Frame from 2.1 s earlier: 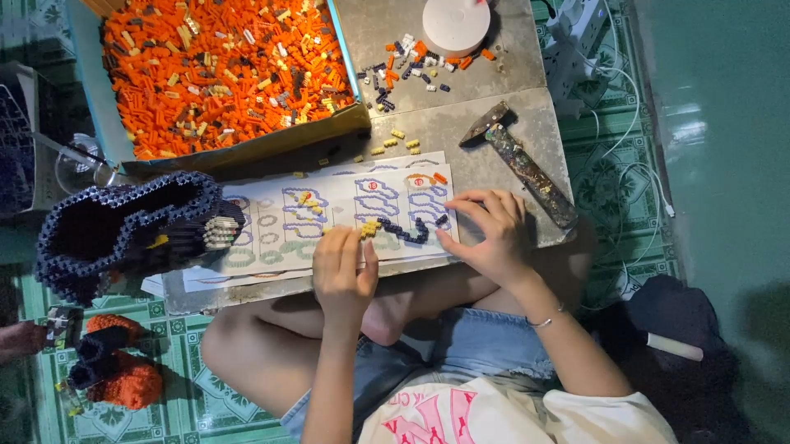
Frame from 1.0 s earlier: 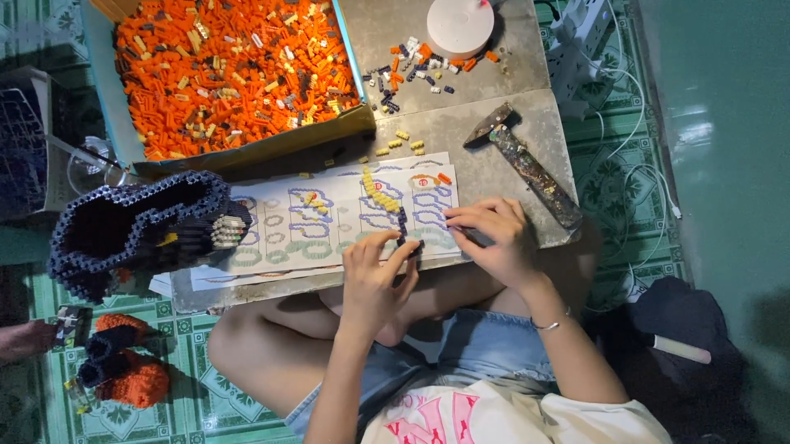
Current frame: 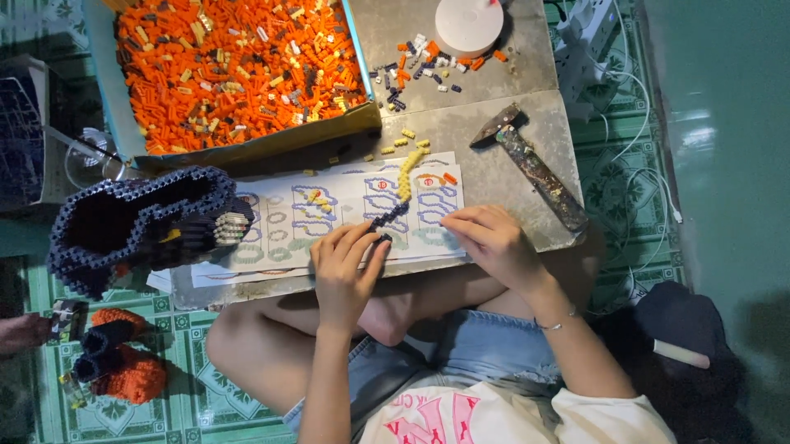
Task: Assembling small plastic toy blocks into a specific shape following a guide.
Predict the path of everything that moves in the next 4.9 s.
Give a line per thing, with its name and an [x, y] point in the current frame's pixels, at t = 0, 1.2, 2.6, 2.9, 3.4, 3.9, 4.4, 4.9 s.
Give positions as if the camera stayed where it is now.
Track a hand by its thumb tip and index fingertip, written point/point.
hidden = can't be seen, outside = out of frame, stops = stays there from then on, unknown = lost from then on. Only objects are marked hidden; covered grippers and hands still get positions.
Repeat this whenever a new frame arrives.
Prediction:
yellow and navy block chain: [402, 203] [397, 203] [397, 203] [397, 203] [404, 208] [407, 210] [404, 237] [408, 234]
small navy block: [442, 224] [378, 234] [379, 234] [378, 234] hidden hidden hidden hidden
left hand: [388, 245]/[379, 236] [365, 248]/[370, 235] [366, 246]/[369, 234] [377, 243]/[368, 236] [393, 264]/[398, 249] [377, 267]/[369, 230] [389, 259]/[371, 224] [393, 251]/[385, 235]
right hand: [453, 226]/[443, 227] [394, 235]/[384, 230] [396, 237]/[384, 229] [393, 238]/[385, 234] [397, 263]/[405, 234] [401, 251]/[444, 240] [440, 254]/[456, 210] [441, 255]/[459, 197]

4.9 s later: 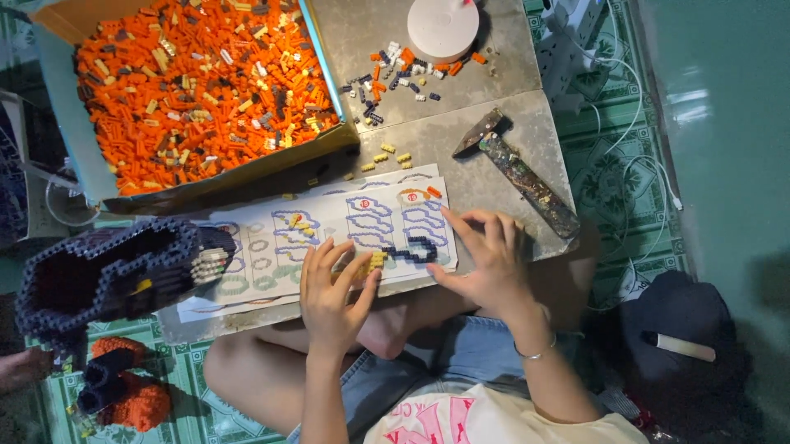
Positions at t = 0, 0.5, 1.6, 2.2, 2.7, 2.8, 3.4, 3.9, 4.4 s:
small navy block: hidden hidden hidden hidden hidden hidden hidden [422, 203] [391, 228]
left hand: [379, 272]/[369, 256] [377, 268]/[365, 254] [376, 267]/[365, 254] [376, 268]/[365, 254] [373, 269]/[363, 256] [372, 269]/[362, 256] [370, 275]/[365, 259] [354, 282]/[336, 250] [385, 240]/[390, 217]
right hand: [430, 271]/[443, 212] [430, 270]/[440, 215] [430, 270]/[441, 214] [448, 210]/[446, 189] [399, 81]/[390, 69] [400, 75]/[395, 74] [411, 77]/[401, 89] [424, 211]/[418, 206] [396, 238]/[392, 212]

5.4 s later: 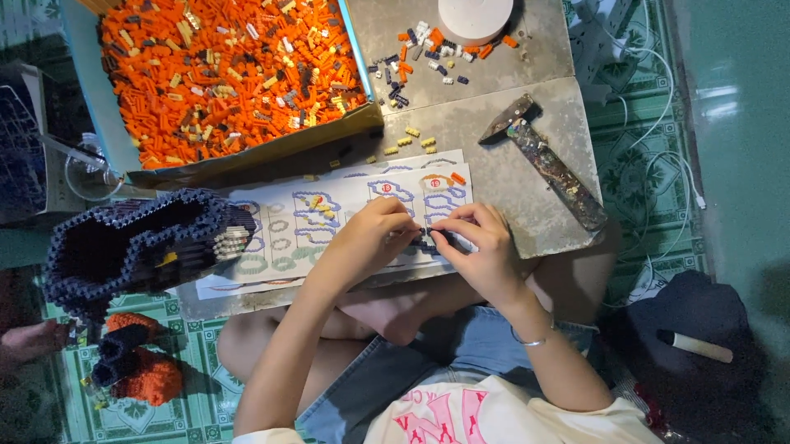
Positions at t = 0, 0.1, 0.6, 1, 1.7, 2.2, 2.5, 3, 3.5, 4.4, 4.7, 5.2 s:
yellow and navy block chain: [420, 244] [420, 244] [419, 243] [419, 243] [420, 244] [419, 243] [418, 242] [378, 258] [397, 245] stops
small navy block: hidden hidden hidden hidden hidden hidden hidden hidden hidden [422, 124] [489, 197] [445, 310]
left hand: [411, 238]/[418, 230] [410, 238]/[419, 230] [412, 237]/[417, 229] [411, 240]/[416, 231] [411, 238]/[416, 231] [412, 240]/[417, 231] [414, 236]/[415, 230] [441, 275]/[434, 239] [462, 289]/[431, 239] [456, 283]/[424, 237] [448, 283]/[418, 239] [444, 322]/[443, 305]
right hand: [437, 234]/[437, 229] [437, 234]/[437, 231] [435, 234]/[435, 231] [435, 234]/[434, 229] [433, 234]/[434, 232] [426, 233]/[425, 242] [415, 260]/[428, 234] [427, 280]/[432, 236] [438, 123]/[429, 108] [426, 133]/[417, 112] [492, 204]/[484, 194] [449, 328]/[453, 293]

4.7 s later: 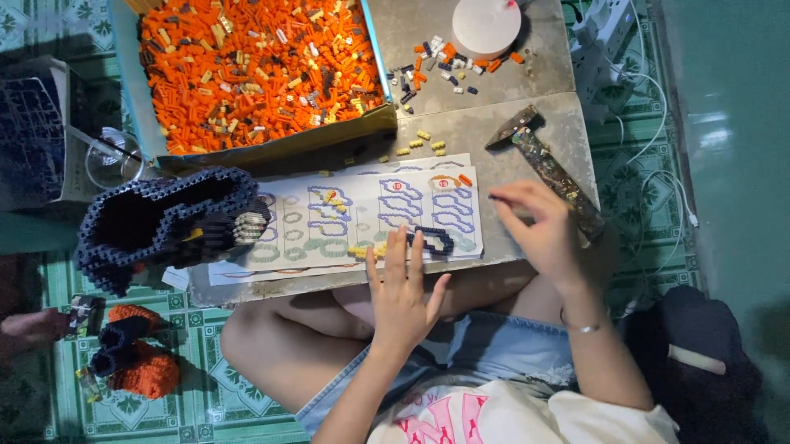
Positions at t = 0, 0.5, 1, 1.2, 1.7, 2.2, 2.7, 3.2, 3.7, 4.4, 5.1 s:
small navy block: [492, 196] [448, 300] [439, 302] [455, 249] [414, 226] stops
left hand: [451, 279]/[423, 235] [447, 312]/[446, 295] [427, 316]/[434, 301] [402, 277]/[410, 265] [399, 228]/[407, 222] [399, 232]/[405, 228] stops
right hand: [495, 203]/[488, 193] [452, 318]/[457, 284] [446, 318]/[449, 288] [454, 258]/[456, 242] [424, 232]/[424, 227] stops

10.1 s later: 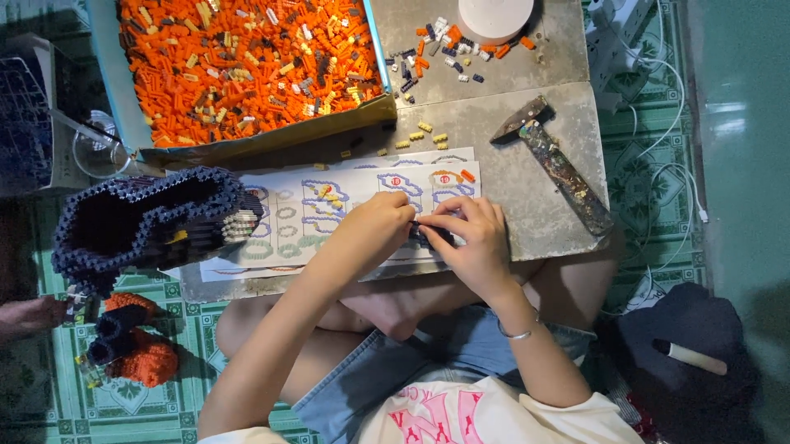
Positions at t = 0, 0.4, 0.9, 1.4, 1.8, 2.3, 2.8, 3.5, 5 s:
yellow and navy block chain: [416, 233] [415, 232] [422, 223] [436, 228] stops
small orange block: [468, 175] [468, 175] [468, 175] [468, 175] [468, 175] [476, 180] [490, 170] [479, 173] [471, 181]
left hand: [407, 226]/[414, 216] [401, 227]/[410, 221] [412, 222]/[418, 205] [462, 273]/[436, 222] [464, 278]/[459, 233] stops
right hand: [424, 229]/[424, 224] [488, 231]/[482, 223] [495, 229]/[488, 224] [497, 226]/[489, 221] [478, 193]/[479, 181] [474, 185]/[476, 181] [493, 179]/[492, 173] [485, 180]/[485, 175] [477, 192]/[474, 176]

